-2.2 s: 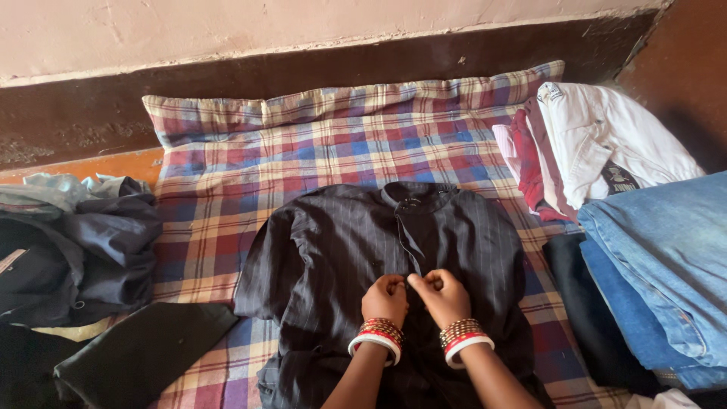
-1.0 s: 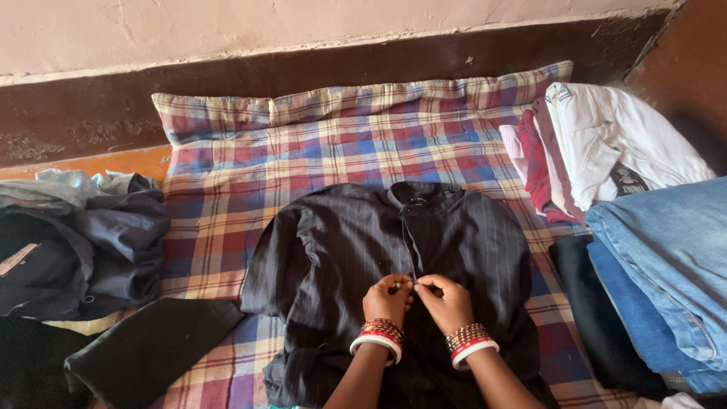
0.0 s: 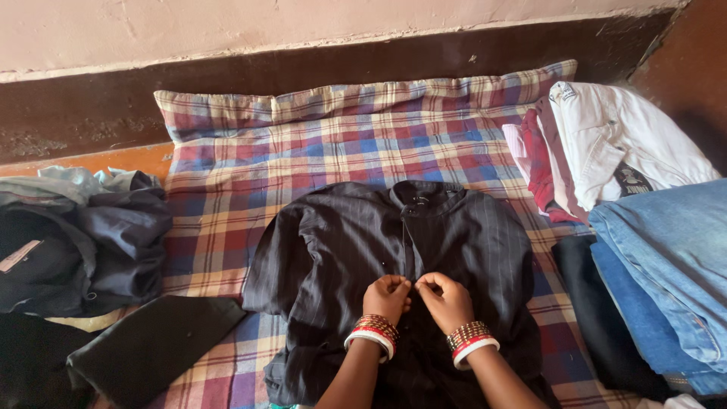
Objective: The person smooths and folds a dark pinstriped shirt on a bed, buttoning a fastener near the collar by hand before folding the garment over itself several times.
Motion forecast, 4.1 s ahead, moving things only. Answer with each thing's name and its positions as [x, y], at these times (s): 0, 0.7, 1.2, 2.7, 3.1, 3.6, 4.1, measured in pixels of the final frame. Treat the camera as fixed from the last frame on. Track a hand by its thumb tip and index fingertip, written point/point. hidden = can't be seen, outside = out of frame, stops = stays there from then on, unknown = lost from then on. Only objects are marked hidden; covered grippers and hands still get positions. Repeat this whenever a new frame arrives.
left hand: [408, 282]/[406, 282] [384, 269]/[371, 259] [315, 234]/[301, 237] [419, 296]/[414, 293] [419, 294]/[416, 296] [417, 293]/[417, 299] [414, 293]/[413, 293]
right hand: [419, 284]/[418, 283] [461, 259]/[468, 248] [523, 247]/[523, 251] [432, 299]/[436, 295] [428, 302]/[430, 306] [437, 285]/[439, 281] [413, 312]/[420, 296]

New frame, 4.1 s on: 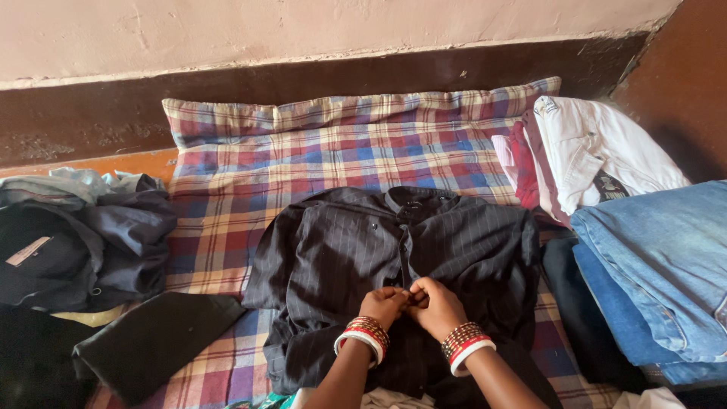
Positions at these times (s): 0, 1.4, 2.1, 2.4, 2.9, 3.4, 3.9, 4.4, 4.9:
dark pinstriped shirt: [400, 291] [399, 291] [406, 311] [408, 297] [405, 298] [405, 298] [404, 297] [401, 294] [404, 288]
left hand: [407, 291]/[406, 292] [389, 284]/[382, 283] [427, 286]/[419, 280] [431, 298]/[424, 290] [424, 300]/[419, 293] [426, 298]/[419, 296] [415, 294]/[410, 288] [415, 296]/[413, 289] [343, 264]/[325, 244]
right hand: [406, 308]/[412, 293] [416, 297]/[420, 297] [441, 284]/[444, 279] [442, 298]/[442, 296] [437, 302]/[437, 297] [430, 304]/[438, 303] [426, 305]/[431, 302] [440, 296]/[436, 298] [478, 265]/[505, 254]

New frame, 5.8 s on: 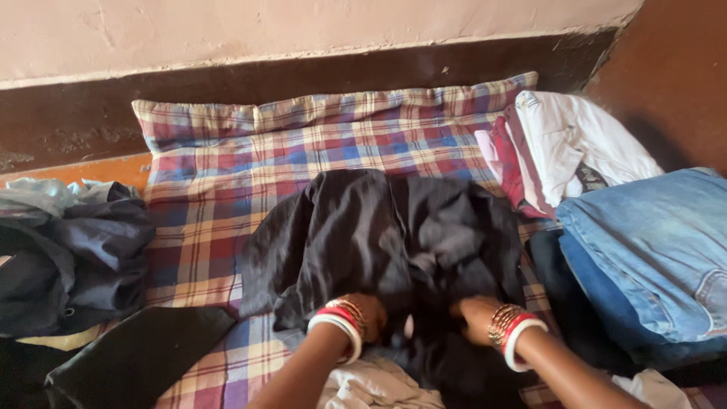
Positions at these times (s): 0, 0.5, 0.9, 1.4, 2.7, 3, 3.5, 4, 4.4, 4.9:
left hand: [387, 338]/[385, 322] [401, 279]/[393, 276] [414, 275]/[406, 276] [411, 277]/[409, 278] [410, 274]/[411, 279] [409, 276]/[408, 278] [410, 276]/[410, 279] [404, 273]/[409, 275] [402, 283]/[398, 279] [408, 273]/[404, 271]
right hand: [460, 331]/[451, 312] [417, 292]/[418, 271] [430, 283]/[427, 282] [423, 280]/[419, 283] [418, 278]/[416, 284] [421, 278]/[418, 282] [431, 270]/[432, 262] [419, 281]/[422, 275] [417, 284]/[419, 277] [419, 276]/[422, 269]

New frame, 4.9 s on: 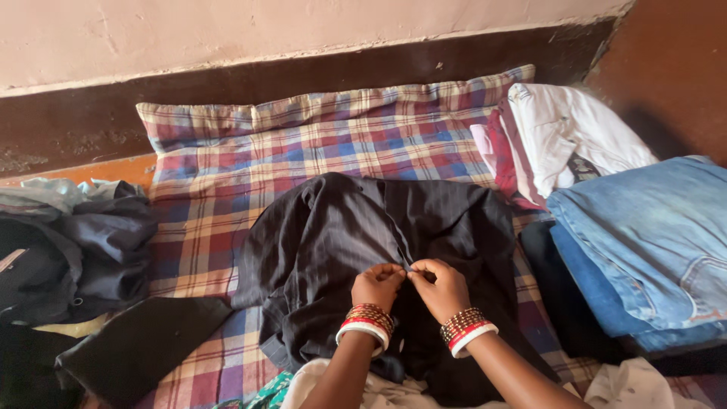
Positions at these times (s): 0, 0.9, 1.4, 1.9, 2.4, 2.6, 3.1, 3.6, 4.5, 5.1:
dark pinstriped shirt: [386, 277] [388, 279] [393, 285] [387, 281] [384, 279] [382, 279] [387, 280] [390, 230] [383, 278] [385, 275]
left hand: [402, 271]/[398, 269] [413, 269]/[409, 264] [409, 283]/[405, 277] [402, 279]/[399, 282] [399, 281]/[398, 282] [400, 282]/[399, 283] [313, 252]/[263, 234] [273, 164]/[260, 161] [340, 347]/[335, 345] [394, 296]/[392, 286]
right hand: [412, 273]/[415, 267] [422, 269]/[425, 264] [417, 288]/[417, 284] [412, 291]/[416, 290] [410, 285]/[410, 288] [415, 284]/[412, 287] [463, 241]/[468, 243] [489, 147]/[498, 144] [456, 368]/[457, 367] [425, 293]/[424, 290]

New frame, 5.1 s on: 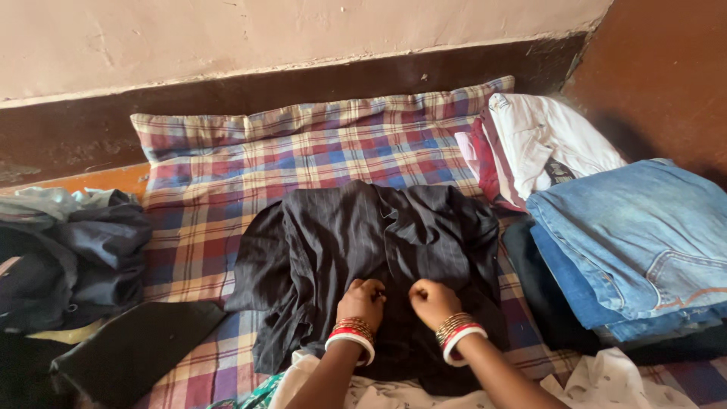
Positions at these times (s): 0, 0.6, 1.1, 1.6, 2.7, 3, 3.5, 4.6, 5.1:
left hand: [383, 298]/[382, 289] [398, 297]/[392, 295] [392, 298]/[392, 301] [389, 300]/[389, 300] [392, 304]/[389, 297] [389, 301]/[386, 296] [390, 302]/[389, 299] [387, 300]/[386, 302] [379, 294]/[377, 290]
right hand: [414, 296]/[413, 293] [413, 299]/[406, 298] [409, 300]/[406, 298] [397, 300]/[397, 297] [404, 299]/[406, 301] [400, 302]/[405, 296] [399, 300]/[402, 295] [396, 303]/[399, 301] [408, 286]/[406, 288]

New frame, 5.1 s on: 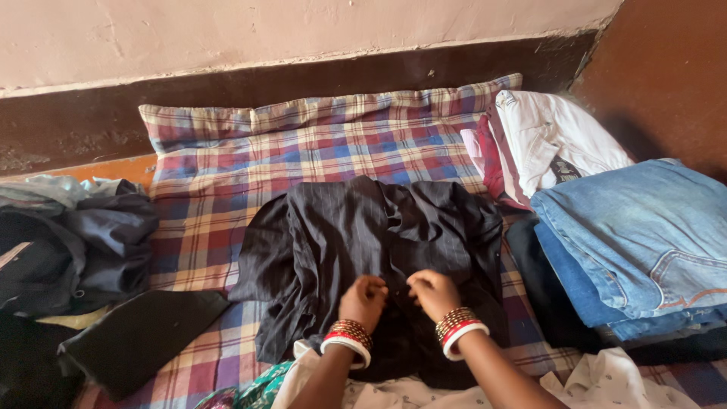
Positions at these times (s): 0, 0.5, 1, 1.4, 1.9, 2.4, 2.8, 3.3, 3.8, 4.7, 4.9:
dark pinstriped shirt: [377, 276] [380, 277] [378, 259] [378, 257] [376, 258] [375, 264] [378, 276] [381, 274] [376, 282] [361, 265] [357, 247]
left hand: [382, 287]/[380, 283] [313, 267]/[312, 268] [402, 307]/[398, 287] [380, 292]/[376, 284] [408, 314]/[407, 293] [361, 287]/[360, 283] [392, 283]/[377, 274] [358, 342]/[363, 336] [330, 305]/[333, 301] [375, 216]/[369, 223] [396, 156]/[385, 163]
right hand: [411, 280]/[408, 282] [448, 272]/[450, 276] [432, 294]/[433, 271] [470, 266]/[461, 267] [433, 285]/[436, 281] [446, 298]/[442, 296] [423, 286]/[424, 265] [427, 333]/[438, 339] [452, 326]/[452, 329] [372, 209]/[375, 200] [406, 181]/[411, 146]

